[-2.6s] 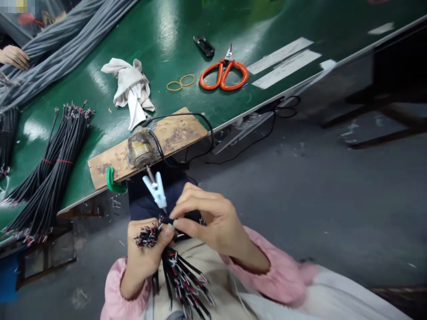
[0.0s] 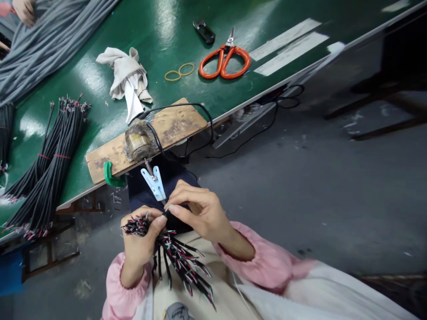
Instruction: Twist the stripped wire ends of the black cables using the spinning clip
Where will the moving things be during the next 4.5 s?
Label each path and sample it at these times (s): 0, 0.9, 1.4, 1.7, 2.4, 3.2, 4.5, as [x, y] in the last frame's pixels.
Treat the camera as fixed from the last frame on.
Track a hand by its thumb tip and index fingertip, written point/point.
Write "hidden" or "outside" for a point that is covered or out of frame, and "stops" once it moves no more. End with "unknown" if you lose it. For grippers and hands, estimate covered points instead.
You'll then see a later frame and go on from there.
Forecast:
left hand: [165, 212]/[163, 220] [163, 212]/[165, 223] [168, 215]/[164, 217] [163, 205]/[158, 208] [163, 211]/[164, 223] [171, 217]/[172, 227] [172, 211]/[169, 223]
right hand: [166, 205]/[164, 214] [164, 209]/[162, 211] [162, 173]/[152, 188] [153, 168]/[145, 185] [163, 191]/[160, 196] [172, 213]/[170, 221] [164, 186]/[163, 195]

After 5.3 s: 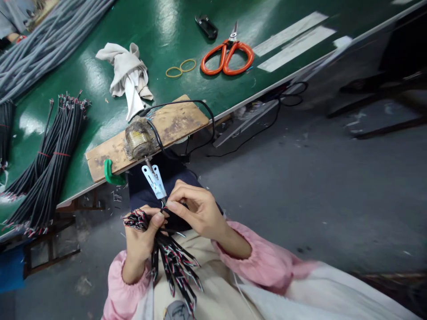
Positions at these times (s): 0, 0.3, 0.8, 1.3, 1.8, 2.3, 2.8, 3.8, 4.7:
bundle of black cables with stripped ends: [157, 238] [157, 241] [157, 243] [154, 232] [153, 239] [152, 252] [156, 241] [166, 236] [165, 238]
left hand: [168, 210]/[165, 216] [169, 211]/[167, 220] [171, 218]/[169, 220] [164, 201]/[161, 205] [160, 216]/[160, 212] [162, 223]/[161, 231] [159, 210]/[158, 214] [164, 208]/[171, 214] [171, 226]/[161, 226]
right hand: [163, 202]/[169, 214] [166, 200]/[162, 208] [162, 196]/[162, 204] [151, 162]/[143, 189] [171, 187]/[171, 203] [156, 209]/[148, 215] [165, 202]/[163, 209] [151, 159]/[145, 182] [160, 201]/[162, 204]

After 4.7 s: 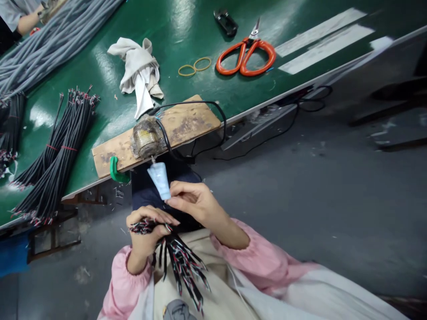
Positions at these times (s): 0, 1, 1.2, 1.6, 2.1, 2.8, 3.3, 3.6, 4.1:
bundle of black cables with stripped ends: [167, 238] [161, 243] [160, 239] [160, 228] [161, 242] [168, 241] [166, 249] [163, 247] [162, 244]
left hand: [173, 227]/[163, 226] [172, 221]/[171, 224] [172, 215]/[168, 217] [172, 200]/[170, 211] [178, 215]/[178, 228] [178, 222]/[175, 228] [179, 228]/[177, 233] [171, 219]/[173, 222] [170, 214]/[172, 222]
right hand: [164, 202]/[165, 205] [163, 208]/[164, 213] [160, 170]/[160, 189] [157, 162]/[149, 187] [176, 185]/[175, 197] [173, 210]/[180, 226] [170, 215]/[166, 215] [169, 205]/[171, 217] [169, 202]/[170, 211]

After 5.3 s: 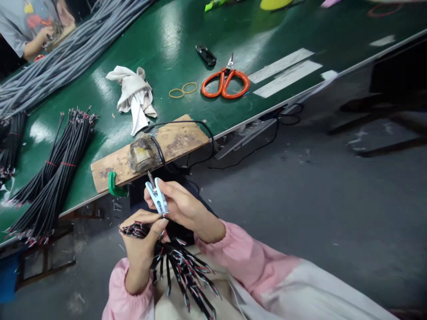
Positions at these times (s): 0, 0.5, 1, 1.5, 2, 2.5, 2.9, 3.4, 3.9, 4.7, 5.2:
bundle of black cables with stripped ends: [160, 246] [158, 259] [163, 254] [158, 264] [156, 261] [156, 254] [168, 267] [163, 258] [166, 258] [158, 256] [158, 246]
left hand: [168, 214]/[167, 219] [172, 224]/[173, 241] [166, 229]/[160, 233] [167, 231]/[165, 246] [167, 227]/[166, 226] [167, 219]/[167, 224] [191, 234]/[177, 254] [169, 230]/[171, 242] [174, 231]/[173, 243] [168, 225]/[165, 228] [167, 217]/[167, 221]
right hand: [157, 180]/[148, 202] [163, 210]/[163, 213] [164, 238]/[167, 244] [166, 234]/[166, 238] [163, 181]/[146, 199] [167, 177]/[156, 199] [167, 230]/[173, 236] [173, 216]/[169, 226] [170, 224]/[169, 230] [154, 179]/[150, 200] [156, 180]/[150, 202]

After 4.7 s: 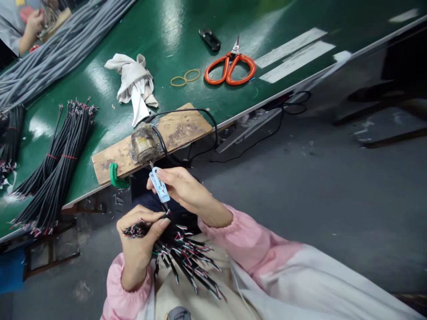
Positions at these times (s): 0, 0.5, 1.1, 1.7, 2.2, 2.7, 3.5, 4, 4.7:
bundle of black cables with stripped ends: [160, 244] [160, 235] [170, 250] [168, 243] [169, 242] [161, 236] [170, 256] [170, 246] [169, 246]
left hand: [170, 215]/[167, 217] [169, 206]/[168, 210] [197, 227]/[175, 240] [176, 222]/[172, 228] [181, 223]/[177, 225] [170, 207]/[167, 211] [200, 231]/[180, 249] [174, 218]/[175, 226] [176, 214]/[173, 218]
right hand: [155, 168]/[151, 191] [157, 169]/[151, 193] [163, 217]/[165, 222] [173, 214]/[173, 221] [174, 208]/[172, 218] [159, 166]/[148, 190] [168, 219]/[169, 225] [176, 208]/[181, 220] [173, 205]/[172, 215]

